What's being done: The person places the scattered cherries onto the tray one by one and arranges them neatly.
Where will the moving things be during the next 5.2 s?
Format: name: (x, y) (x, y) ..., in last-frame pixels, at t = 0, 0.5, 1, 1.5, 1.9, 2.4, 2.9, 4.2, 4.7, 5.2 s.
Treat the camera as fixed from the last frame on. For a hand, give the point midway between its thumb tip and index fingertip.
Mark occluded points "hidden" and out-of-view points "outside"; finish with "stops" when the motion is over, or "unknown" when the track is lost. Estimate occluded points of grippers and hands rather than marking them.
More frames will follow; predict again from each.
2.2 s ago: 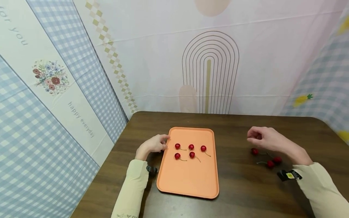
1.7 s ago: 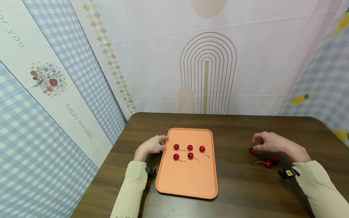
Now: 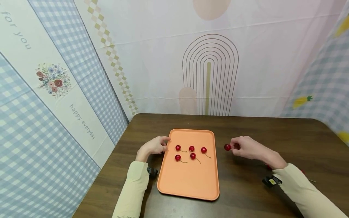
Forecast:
red cherry with stem: (227, 147) (212, 151) (206, 158) stops
right hand: (235, 150) (219, 155) (212, 161) (211, 165) (216, 159) (234, 150) (250, 148) unknown

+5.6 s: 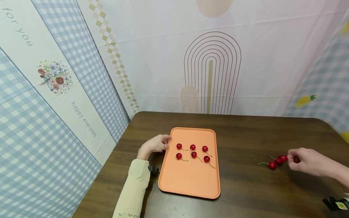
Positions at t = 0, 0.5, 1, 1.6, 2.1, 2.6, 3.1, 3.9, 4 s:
red cherry with stem: (283, 158) (264, 150) (244, 147) (222, 149) (211, 152) (201, 153) (187, 157) (178, 169) (179, 169)
right hand: (291, 164) (272, 156) (252, 152) (230, 152) (219, 154) (209, 155) (196, 158) (186, 168) (187, 169)

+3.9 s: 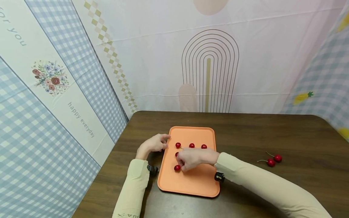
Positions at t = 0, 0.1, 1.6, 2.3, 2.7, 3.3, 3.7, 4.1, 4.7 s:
right hand: (186, 167) (186, 168) (187, 171) (189, 170) (198, 160) (225, 154) (243, 149) (255, 148) (265, 152)

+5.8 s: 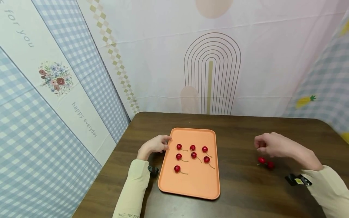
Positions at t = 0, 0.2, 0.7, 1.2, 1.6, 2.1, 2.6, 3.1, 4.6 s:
red cherry with stem: (262, 160) (252, 159) (230, 162) (210, 167) (199, 169) (195, 172) (193, 170) stops
right hand: (259, 150) (252, 149) (231, 153) (214, 161) (206, 165) (206, 171) (202, 174) (200, 175) (242, 155)

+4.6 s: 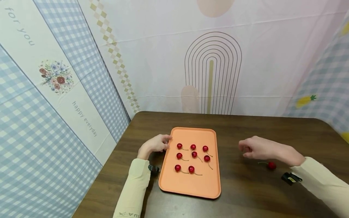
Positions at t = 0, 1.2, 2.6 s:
right hand: (243, 154) (262, 160) unknown

